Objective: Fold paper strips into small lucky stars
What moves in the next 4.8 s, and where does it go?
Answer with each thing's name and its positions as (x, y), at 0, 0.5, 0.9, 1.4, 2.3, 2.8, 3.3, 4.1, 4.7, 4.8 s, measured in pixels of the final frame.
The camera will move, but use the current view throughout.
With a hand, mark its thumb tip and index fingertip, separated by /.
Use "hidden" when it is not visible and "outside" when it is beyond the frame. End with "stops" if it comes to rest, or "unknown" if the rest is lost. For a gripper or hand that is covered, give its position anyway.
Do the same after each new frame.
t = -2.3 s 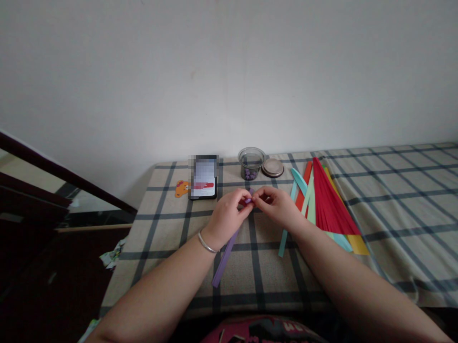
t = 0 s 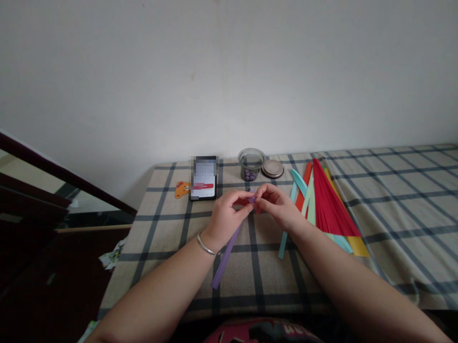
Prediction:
left hand: (253, 205)/(254, 197) (253, 205)/(255, 198) (251, 203)/(252, 197) (251, 205)/(252, 199) (251, 205)/(254, 200) (250, 197)/(248, 189) (251, 197)/(249, 195) stops

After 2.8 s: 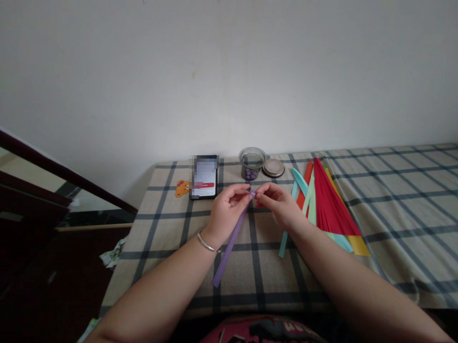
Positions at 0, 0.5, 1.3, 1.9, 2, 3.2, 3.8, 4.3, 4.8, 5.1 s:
left hand: (250, 196)/(249, 188) (251, 195)/(249, 194) (250, 195)/(248, 194) (252, 196)/(250, 195) (252, 196)/(250, 195) (252, 196)/(251, 196) (251, 196)/(250, 197) (250, 195)/(249, 195) (251, 195)/(251, 196) (254, 200)/(256, 195)

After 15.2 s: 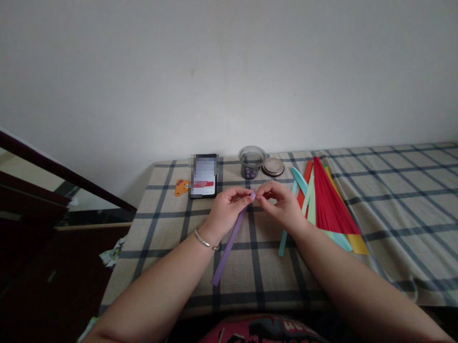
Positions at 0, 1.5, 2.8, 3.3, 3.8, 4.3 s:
small purple paper star: (253, 194) (253, 193) (257, 162) hidden hidden hidden
thin stack of purple paper strips: (229, 248) (229, 248) (229, 248) (229, 248) (229, 248) (217, 257)
left hand: (255, 197)/(252, 194) (248, 193)/(249, 192) (244, 205)/(243, 202) (244, 204)/(241, 207) (242, 203)/(241, 202) (244, 202)/(246, 198)
right hand: (257, 196)/(258, 197) (254, 198)/(255, 194) (255, 162)/(257, 164) (263, 170)/(261, 166) (258, 191)/(253, 184) (254, 192)/(252, 192)

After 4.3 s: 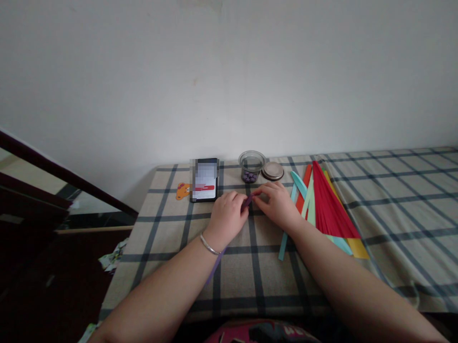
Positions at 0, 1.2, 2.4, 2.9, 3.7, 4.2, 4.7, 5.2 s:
thin stack of purple paper strips: (218, 261) (224, 246) (230, 242) (227, 243) (223, 245) (215, 264) (209, 278) (209, 278)
single purple paper strip: hidden (225, 243) (236, 235) (238, 233) (242, 236) (241, 237) (237, 238) (242, 203)
left hand: (245, 206)/(246, 202) (248, 196)/(249, 208) (249, 202)/(249, 198) (251, 198)/(251, 200) (247, 194)/(245, 198) (247, 207)/(248, 209) (248, 199)/(252, 193) (250, 201)/(250, 199)
right hand: (255, 197)/(252, 196) (253, 200)/(248, 196) (255, 199)/(253, 201) (255, 198)/(255, 202) (257, 194)/(259, 196) (259, 193)/(257, 192) (255, 196)/(260, 198) (263, 194)/(264, 185)

